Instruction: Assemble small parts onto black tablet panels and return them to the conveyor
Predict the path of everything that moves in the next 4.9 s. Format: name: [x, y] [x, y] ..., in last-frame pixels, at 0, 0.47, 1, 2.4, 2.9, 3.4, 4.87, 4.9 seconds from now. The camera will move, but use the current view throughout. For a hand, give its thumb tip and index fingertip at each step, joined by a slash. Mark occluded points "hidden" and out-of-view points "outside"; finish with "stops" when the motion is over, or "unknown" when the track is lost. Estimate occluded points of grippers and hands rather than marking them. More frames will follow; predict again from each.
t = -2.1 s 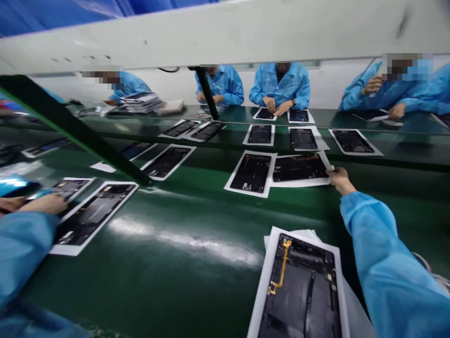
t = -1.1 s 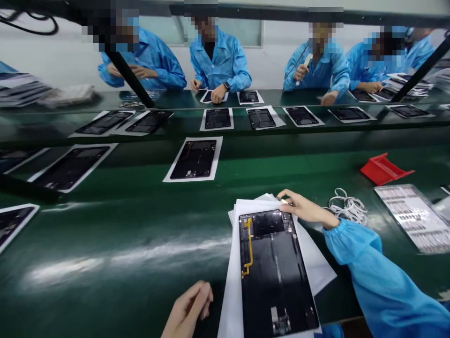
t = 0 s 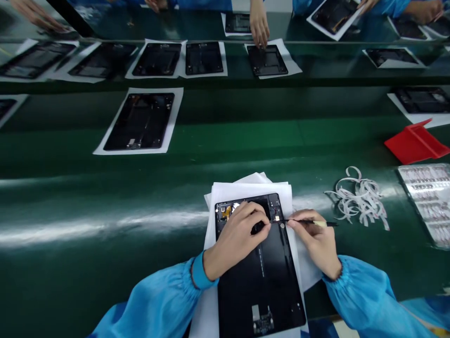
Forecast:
black tweezers with tape band: [313, 223] [303, 225] [312, 219] [308, 222] [306, 222] [313, 225] outside outside
left hand: [268, 223]/[269, 228] [266, 223]/[268, 227] [268, 223]/[269, 229] [267, 224]/[268, 227] [266, 224]/[268, 229] [267, 223]/[269, 228] [265, 334]/[264, 330] [267, 334]/[268, 334]
right hand: [290, 221]/[294, 222] [283, 225]/[284, 228] [292, 221]/[297, 223] [286, 224]/[290, 226] [285, 224]/[288, 226] [294, 224]/[296, 228] [278, 336]/[262, 314] outside/[266, 316]

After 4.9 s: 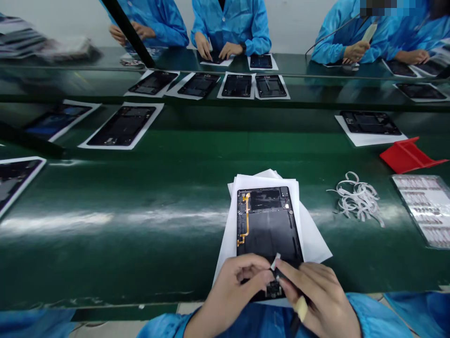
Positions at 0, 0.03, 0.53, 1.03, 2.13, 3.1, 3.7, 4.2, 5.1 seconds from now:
black tablet panel with white sheet: [268, 238] [268, 238] [268, 238] [268, 238] [268, 238] [268, 238] [274, 245] [258, 197] [233, 122]
black tweezers with tape band: [299, 308] [301, 310] [310, 265] [389, 210] [294, 250] [282, 248] [317, 242] [323, 209] [319, 218]
small black adhesive strip: [274, 274] [276, 275] [273, 279] [269, 283] [275, 209] hidden hidden hidden hidden
white backing strip: [276, 261] [278, 264] [289, 258] [364, 205] hidden hidden hidden hidden hidden
right hand: [286, 280]/[274, 260] [287, 281]/[277, 262] [306, 252]/[296, 254] [369, 204]/[367, 213] [296, 244]/[286, 234] [290, 238]/[269, 223] [314, 237]/[301, 228] [317, 202]/[303, 207] [300, 211]/[302, 214]

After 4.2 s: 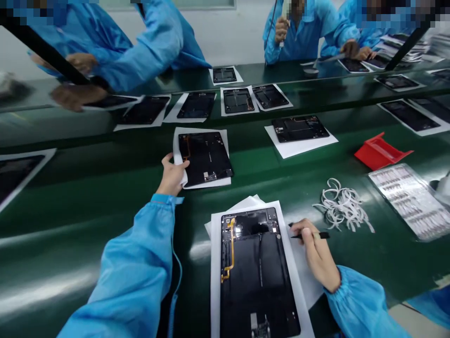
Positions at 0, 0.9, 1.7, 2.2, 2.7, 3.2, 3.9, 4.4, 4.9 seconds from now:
black tablet panel with white sheet: [237, 248] [192, 164] [192, 164] [192, 164] [192, 164] [192, 164] [174, 158] [162, 158] [156, 156]
black tweezers with tape band: [312, 236] [311, 245] [301, 235] [297, 233] [298, 234] [297, 234] [308, 233] stops
right hand: [305, 229]/[292, 234] [290, 240]/[292, 243] [281, 236]/[282, 237] [279, 234]/[279, 235] [281, 233]/[280, 237] [280, 234]/[280, 237] [290, 234]/[292, 237] [290, 234]/[291, 236] [288, 236]/[289, 239]

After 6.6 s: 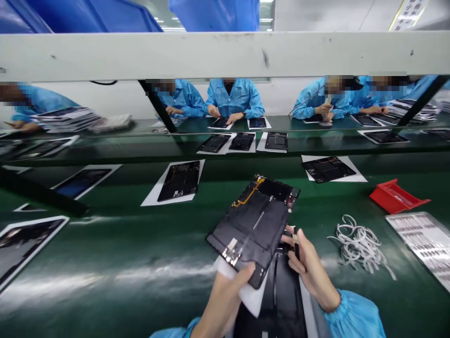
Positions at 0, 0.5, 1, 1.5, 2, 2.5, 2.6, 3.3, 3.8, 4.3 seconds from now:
black tablet panel with white sheet: [255, 228] [243, 278] [267, 296] [276, 299] stops
black tweezers with tape band: [296, 244] [298, 259] [322, 272] [332, 273] [324, 283] [325, 281] [325, 282] [317, 271] [323, 273] [338, 266]
right hand: [300, 229]/[286, 227] [278, 265]/[275, 254] [301, 276]/[301, 268] [332, 263]/[316, 274] [305, 275]/[303, 277] [306, 274]/[305, 275] [305, 275]/[304, 275] [300, 269]/[299, 271] [305, 270]/[305, 271] [333, 260]/[326, 266]

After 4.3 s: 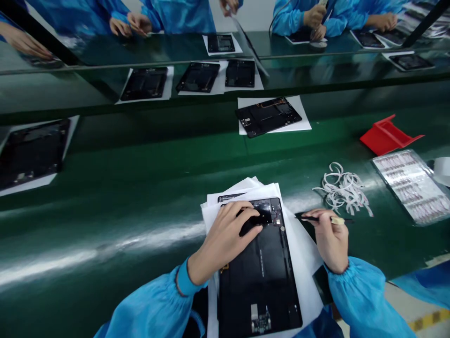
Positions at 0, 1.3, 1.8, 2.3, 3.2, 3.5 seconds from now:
black tweezers with tape band: [326, 220] outside [304, 303] [393, 202] [292, 258] [292, 258]
small black adhesive strip: hidden [260, 309] [265, 307] outside [266, 218] [266, 218]
white backing strip: hidden [262, 293] [282, 284] [363, 202] hidden hidden
left hand: [259, 226]/[261, 217] [261, 313]/[264, 320] [251, 337]/[262, 319] outside [264, 221]/[263, 222] [263, 220]/[263, 221]
right hand: [321, 214]/[313, 220] [273, 320]/[261, 298] [298, 281]/[287, 278] [370, 203]/[365, 207] [293, 252]/[280, 243] [292, 251]/[279, 241]

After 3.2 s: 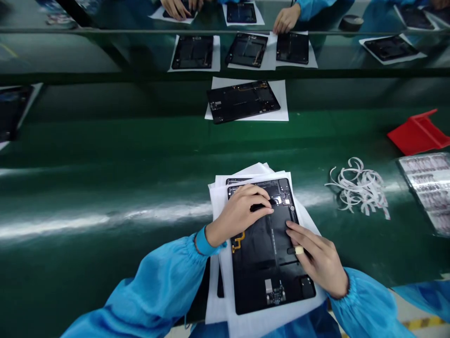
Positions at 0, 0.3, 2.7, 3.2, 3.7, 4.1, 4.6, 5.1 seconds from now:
black tablet panel with white sheet: [269, 244] [269, 244] [248, 53] [214, 92] stops
black tablet panel with white sheet: [243, 100] [243, 100] hidden hidden [256, 248] stops
black tweezers with tape band: [297, 250] [297, 250] hidden [297, 116] [310, 211] [309, 210] stops
right hand: [298, 244]/[286, 234] [298, 243]/[285, 232] [276, 89]/[276, 92] [289, 118]/[289, 119] [297, 213]/[293, 212] [289, 211]/[289, 213] [290, 209]/[291, 210] [288, 207]/[291, 209]

